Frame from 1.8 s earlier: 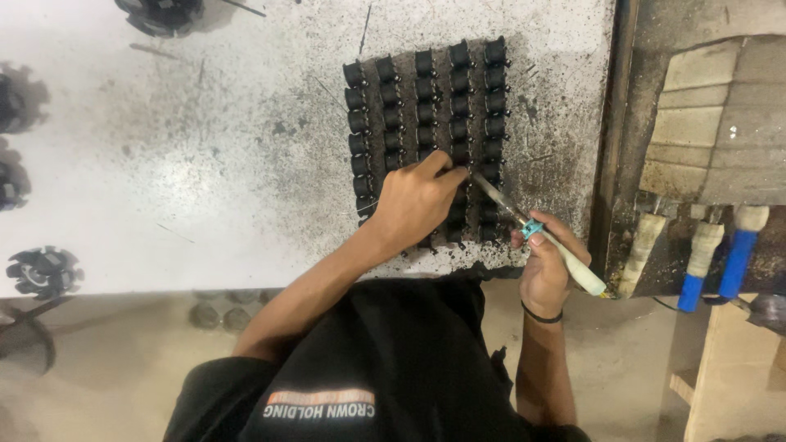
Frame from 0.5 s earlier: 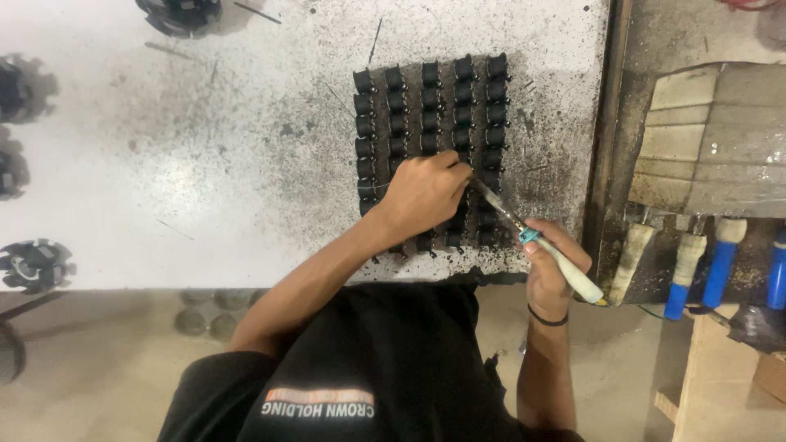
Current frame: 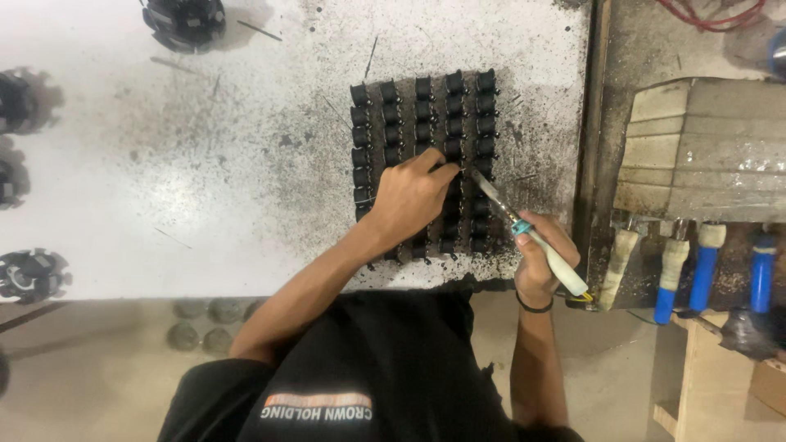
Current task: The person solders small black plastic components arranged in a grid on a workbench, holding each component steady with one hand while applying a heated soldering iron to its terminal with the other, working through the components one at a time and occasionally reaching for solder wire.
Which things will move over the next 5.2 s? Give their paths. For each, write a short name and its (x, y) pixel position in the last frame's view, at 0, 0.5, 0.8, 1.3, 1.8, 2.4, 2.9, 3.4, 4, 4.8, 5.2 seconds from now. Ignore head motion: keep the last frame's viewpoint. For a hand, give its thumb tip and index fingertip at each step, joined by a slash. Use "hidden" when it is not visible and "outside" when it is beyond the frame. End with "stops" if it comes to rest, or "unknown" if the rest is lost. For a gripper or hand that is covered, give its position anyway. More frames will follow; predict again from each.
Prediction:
white-handled soldering iron with teal collar: (522, 228) (520, 220) (529, 210) (527, 210) (523, 214) (544, 220) (656, 334) (650, 265) (646, 249) stops
blue-handled soldering iron with cream wrap: (673, 264) (673, 264) (673, 264) (673, 264) (673, 264) (673, 264) (673, 264) (673, 264) (641, 315) (527, 201) (573, 131)
thin piece of solder wire: (461, 169) (462, 166) (465, 164) (465, 161) (460, 161) (461, 161) (469, 269) (478, 278) (508, 261) (505, 215) (462, 64)
left hand: (446, 178)/(455, 171) (447, 175)/(452, 171) (450, 175)/(453, 170) (452, 175)/(452, 172) (450, 172)/(453, 167) (455, 169)/(451, 166) (464, 271)/(460, 266) (473, 275)/(479, 277) (501, 265)/(510, 262) (502, 220)/(512, 218) (444, 79)/(456, 68)
right hand: (524, 234)/(526, 213) (524, 226)/(523, 205) (540, 215)/(534, 195) (538, 214)/(535, 195) (535, 220)/(531, 200) (554, 222)/(553, 202) (661, 348)/(649, 321) (628, 273)/(647, 263) (622, 310)/(646, 314) (562, 232)/(548, 171) (595, 123)/(579, 101)

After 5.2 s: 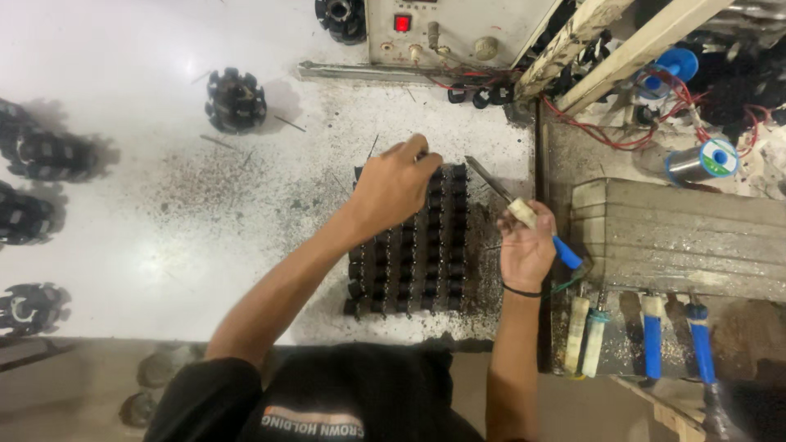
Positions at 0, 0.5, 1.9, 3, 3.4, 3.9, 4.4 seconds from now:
blue-handled soldering iron with cream wrap: (526, 215) (512, 217) (503, 221) (510, 230) (498, 236) (500, 233) (505, 233)
thin piece of solder wire: (440, 161) (439, 170) (441, 171) (439, 168) (438, 185) stops
left hand: (426, 171)/(436, 163) (438, 173)/(443, 164) (433, 173)/(435, 174) (438, 168)/(437, 164) (437, 186)/(439, 183) (433, 184)/(444, 180) (435, 189)/(440, 185)
right hand: (545, 213)/(533, 196) (514, 217)/(515, 204) (499, 223)/(503, 210) (511, 232)/(514, 218) (498, 237)/(502, 223) (504, 233)/(504, 221) (507, 235)/(508, 223)

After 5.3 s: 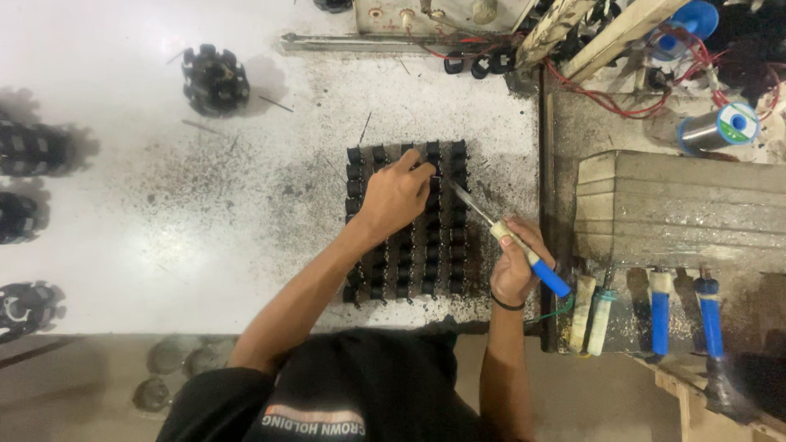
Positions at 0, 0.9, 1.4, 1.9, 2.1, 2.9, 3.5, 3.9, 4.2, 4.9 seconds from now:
blue-handled soldering iron with cream wrap: (505, 235) (501, 230) (506, 231) (501, 230) (501, 230) (501, 251) (504, 251) (501, 249) (502, 249) (560, 200)
thin piece of solder wire: (435, 173) (437, 178) (437, 181) (437, 180) (438, 178) (436, 199) (438, 199) (438, 199) (438, 199) (463, 142)
left hand: (429, 177)/(433, 169) (435, 180)/(438, 179) (433, 186)/(436, 182) (437, 180)/(438, 178) (439, 179)/(438, 177) (434, 201)/(433, 200) (428, 206)/(435, 201) (424, 206)/(435, 198) (433, 200)/(437, 197) (444, 161)/(451, 150)
right hand: (507, 240)/(510, 224) (508, 234)/(509, 220) (510, 233)/(512, 221) (508, 234)/(509, 221) (508, 234)/(509, 221) (504, 255)/(507, 240) (509, 256)/(510, 241) (508, 255)/(510, 241) (509, 255)/(511, 240) (598, 211)/(565, 178)

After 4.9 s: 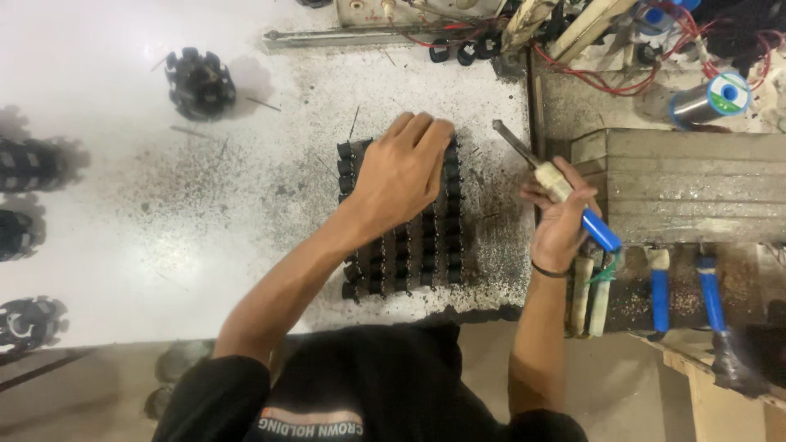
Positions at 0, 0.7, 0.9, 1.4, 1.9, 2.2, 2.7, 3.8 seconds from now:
blue-handled soldering iron with cream wrap: (554, 183) (516, 181) (514, 181) (513, 180) (513, 180) (516, 179) (514, 182) (516, 201)
thin piece of solder wire: (452, 130) (447, 128) (449, 133) (450, 135) (451, 137) (450, 136) (450, 136) (448, 151)
left hand: (434, 150)/(440, 139) (435, 132)/(448, 120) (439, 131)/(453, 118) (440, 136)/(455, 124) (448, 137)/(453, 131) (440, 141)/(453, 131) (449, 130)/(455, 126) (433, 153)/(448, 141)
right hand: (592, 191)/(558, 161) (522, 174)/(516, 163) (520, 174)/(514, 164) (516, 174)/(512, 162) (520, 173)/(513, 162) (523, 173)/(516, 161) (521, 174)/(515, 163) (522, 196)/(516, 182)

